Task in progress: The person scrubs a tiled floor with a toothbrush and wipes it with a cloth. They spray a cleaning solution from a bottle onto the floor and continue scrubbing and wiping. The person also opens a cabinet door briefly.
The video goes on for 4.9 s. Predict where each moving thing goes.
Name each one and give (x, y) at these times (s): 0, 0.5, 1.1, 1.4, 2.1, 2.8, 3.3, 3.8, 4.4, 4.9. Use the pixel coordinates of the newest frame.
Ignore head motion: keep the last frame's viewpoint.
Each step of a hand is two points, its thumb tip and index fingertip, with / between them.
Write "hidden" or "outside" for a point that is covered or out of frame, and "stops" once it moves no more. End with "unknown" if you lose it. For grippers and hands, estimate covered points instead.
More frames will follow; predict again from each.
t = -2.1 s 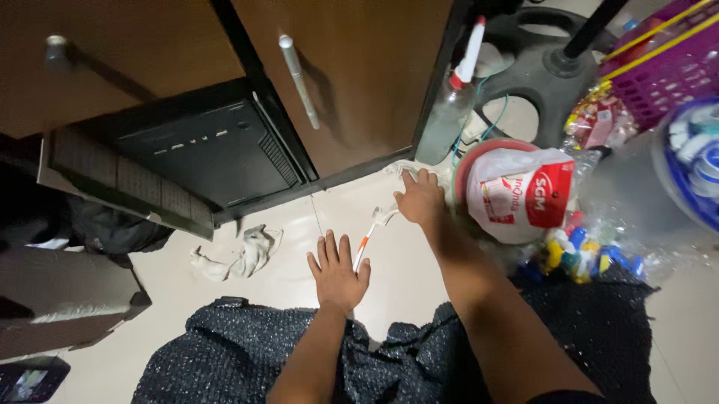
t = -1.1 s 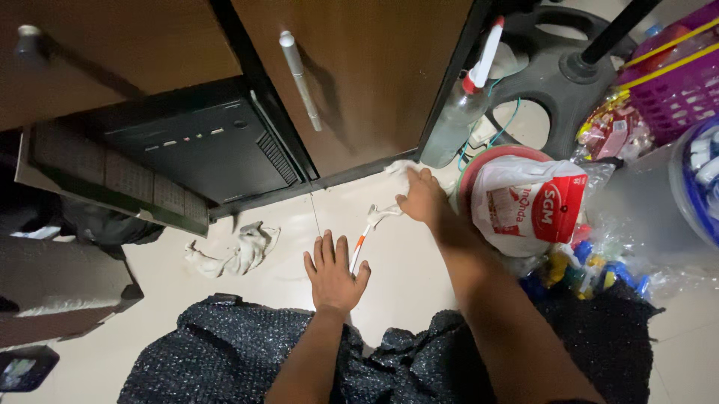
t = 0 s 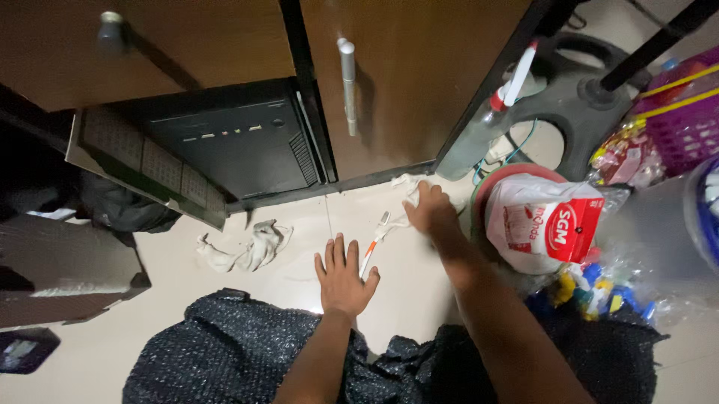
white and orange toothbrush: (373, 245) (373, 245) (373, 245) (373, 245) (369, 253) (356, 255) (338, 251) (382, 258) (376, 214) (365, 216)
white wiping cloth: (406, 195) (409, 192) (404, 197) (420, 202) (417, 244) (524, 187) (506, 195) (436, 279) stops
left hand: (373, 271)/(352, 243) (371, 271)/(351, 244) (372, 272)/(351, 245) (372, 273)/(351, 245) (357, 263)/(353, 246) (342, 274)/(339, 267) (337, 276)/(330, 268) (367, 290)/(368, 276) (282, 256)/(262, 232) (293, 260)/(272, 239)
right hand: (404, 207)/(421, 183) (401, 205)/(423, 178) (405, 213)/(411, 188) (424, 200)/(430, 188) (420, 267)/(417, 240) (552, 212)/(557, 193) (536, 220)/(535, 197) (375, 270)/(379, 265) (372, 224)/(373, 222) (364, 224)/(364, 225)

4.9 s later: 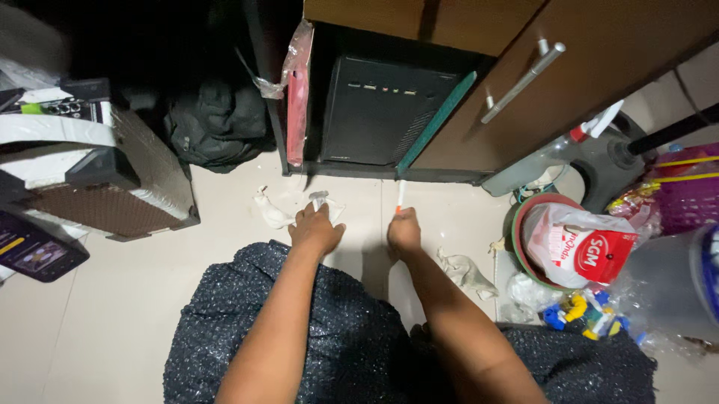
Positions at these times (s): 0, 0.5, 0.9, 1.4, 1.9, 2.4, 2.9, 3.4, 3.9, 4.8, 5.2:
white and orange toothbrush: (399, 209) (395, 207) (381, 219) (346, 229) (335, 221) (313, 220) (267, 213) (238, 205) (235, 205) (267, 198) (266, 197)
crumpled white rag with gray stains: (294, 210) (289, 209) (215, 217) stops
clear spray bottle with red and white nozzle: (532, 164) (532, 164) (532, 164) (523, 162) (532, 167) (535, 219) (426, 305) (405, 292) (416, 284) (456, 278) (455, 279)
left hand: (342, 227)/(322, 204) (338, 226)/(316, 205) (368, 217)/(350, 212) (354, 218)/(354, 229) (342, 217)/(339, 220) (320, 212)/(315, 214) (265, 202)/(267, 208) (238, 198)/(249, 198) (237, 199)/(245, 198) (267, 192)/(276, 193) (267, 193)/(278, 194)
right hand: (398, 216)/(397, 216) (393, 216)/(397, 213) (383, 231)/(383, 229) (553, 151)/(590, 137) (568, 136)/(576, 139) (569, 180)/(579, 165) (391, 274)/(386, 250) (367, 252)/(366, 243) (379, 231)/(384, 223) (458, 219)/(466, 221) (461, 216)/(464, 216)

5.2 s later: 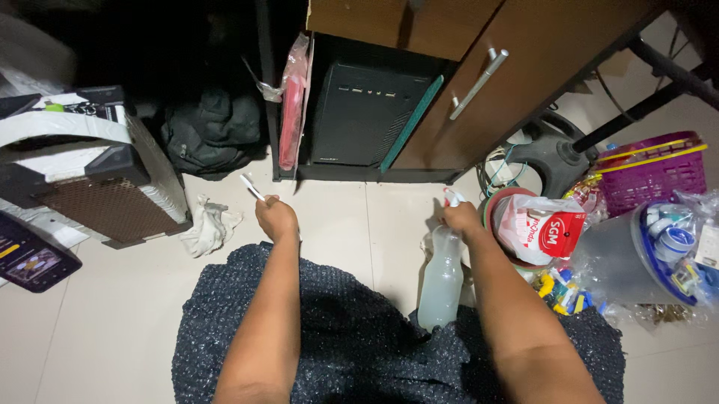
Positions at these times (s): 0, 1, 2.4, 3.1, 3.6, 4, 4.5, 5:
white and orange toothbrush: (265, 202) (276, 204) (347, 216) (420, 218) (408, 207) (394, 210) (386, 206) (397, 206)
clear spray bottle with red and white nozzle: (443, 275) (465, 247) (493, 161) stops
left hand: (267, 197)/(276, 199) (277, 196)/(286, 199) (345, 206)/(352, 208) (351, 204)/(341, 200) (350, 211)/(339, 206) (354, 215)/(343, 210) stops
right hand: (443, 214)/(446, 215) (476, 203)/(476, 196) (395, 226)/(394, 220) (417, 226)/(420, 218) (413, 213)/(413, 209) (403, 218)/(401, 212) (393, 213)/(392, 206) (400, 213)/(400, 209)

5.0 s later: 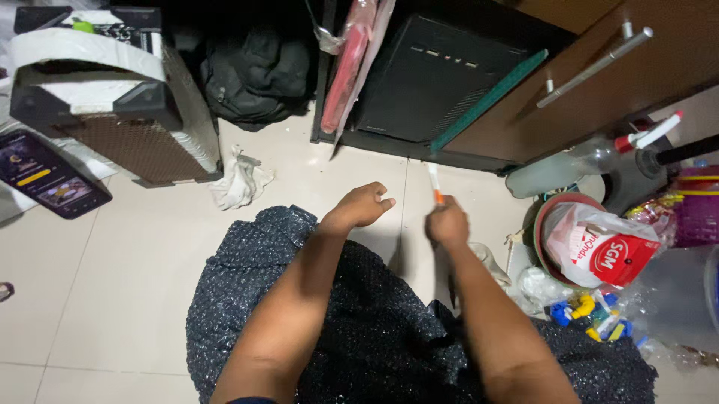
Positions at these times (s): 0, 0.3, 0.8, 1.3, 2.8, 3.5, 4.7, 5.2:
white and orange toothbrush: (438, 196) (456, 200) (441, 197) (421, 195) (430, 193) (381, 212) stops
white wiping cloth: (485, 267) (485, 267) (485, 267) (485, 267) (485, 267) (494, 281) (443, 177) (427, 175)
left hand: (393, 201)/(382, 190) (391, 199)/(381, 189) (390, 202)/(380, 191) (392, 206)/(382, 196) (394, 204)/(384, 195) (388, 204)/(385, 213) (388, 197)/(389, 206) (392, 198)/(394, 206)
right hand: (440, 206)/(441, 200) (456, 210)/(457, 204) (445, 209)/(446, 202) (428, 205)/(428, 200) (433, 205)/(436, 201) (441, 248)/(441, 242) (430, 184)/(432, 174) (430, 188)/(429, 172)

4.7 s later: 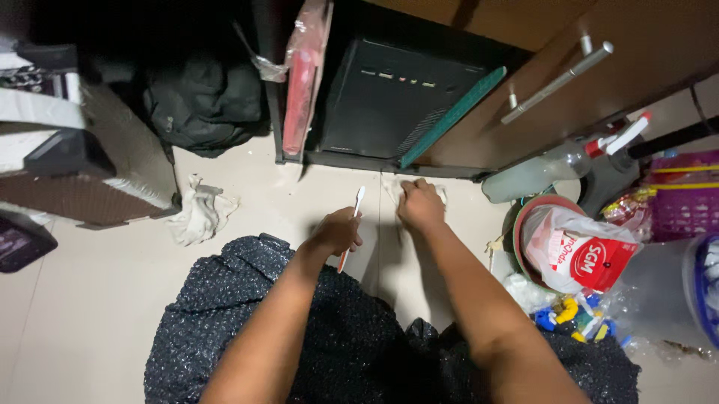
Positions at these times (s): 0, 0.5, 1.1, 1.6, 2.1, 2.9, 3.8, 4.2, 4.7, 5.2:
white and orange toothbrush: (351, 229) (356, 227) (354, 229) (344, 219) (343, 220) (305, 200) (317, 218) (317, 219) (314, 217) (310, 205)
white wiping cloth: (411, 195) (398, 194) (396, 193) (387, 191) (375, 189) (303, 179) (424, 225) (386, 243) (364, 241) (381, 198)
left hand: (358, 215)/(360, 222) (363, 215)/(366, 222) (359, 217)/(362, 222) (346, 206)/(349, 215) (346, 208)/(347, 214) (309, 201)/(304, 196) (316, 224)/(318, 225) (319, 225)/(320, 224) (315, 220)/(316, 221) (310, 208)/(309, 206)
right hand: (401, 196)/(402, 184) (402, 200)/(400, 183) (400, 209)/(402, 181) (382, 206)/(378, 179) (369, 207)/(371, 180) (297, 203)/(295, 175) (405, 243)/(410, 216) (383, 269)/(373, 237) (360, 275)/(360, 239) (359, 228)/(368, 195)

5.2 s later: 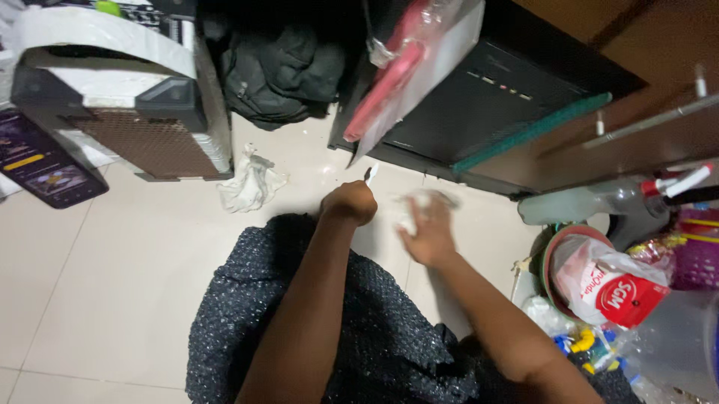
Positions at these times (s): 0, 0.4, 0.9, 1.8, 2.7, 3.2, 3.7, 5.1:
white and orange toothbrush: (361, 198) (333, 187) (295, 169) (298, 168) (312, 176) (317, 194) (327, 199) (331, 194)
white wiping cloth: (427, 205) (321, 161) (304, 118) (300, 129) (351, 199) (482, 235) (385, 233) (439, 194)
left hand: (361, 201)/(358, 198) (332, 190)/(332, 167) (300, 162)/(296, 161) (297, 147)/(296, 150) (319, 172)/(314, 176) (319, 190)/(323, 207) (326, 198)/(331, 207) (335, 191)/(334, 194)
right hand: (398, 230)/(412, 199) (310, 194)/(305, 158) (290, 133)/(310, 102) (291, 163)/(290, 130) (341, 231)/(334, 211) (461, 239)/(480, 220) (367, 249)/(371, 215) (423, 204)/(440, 182)

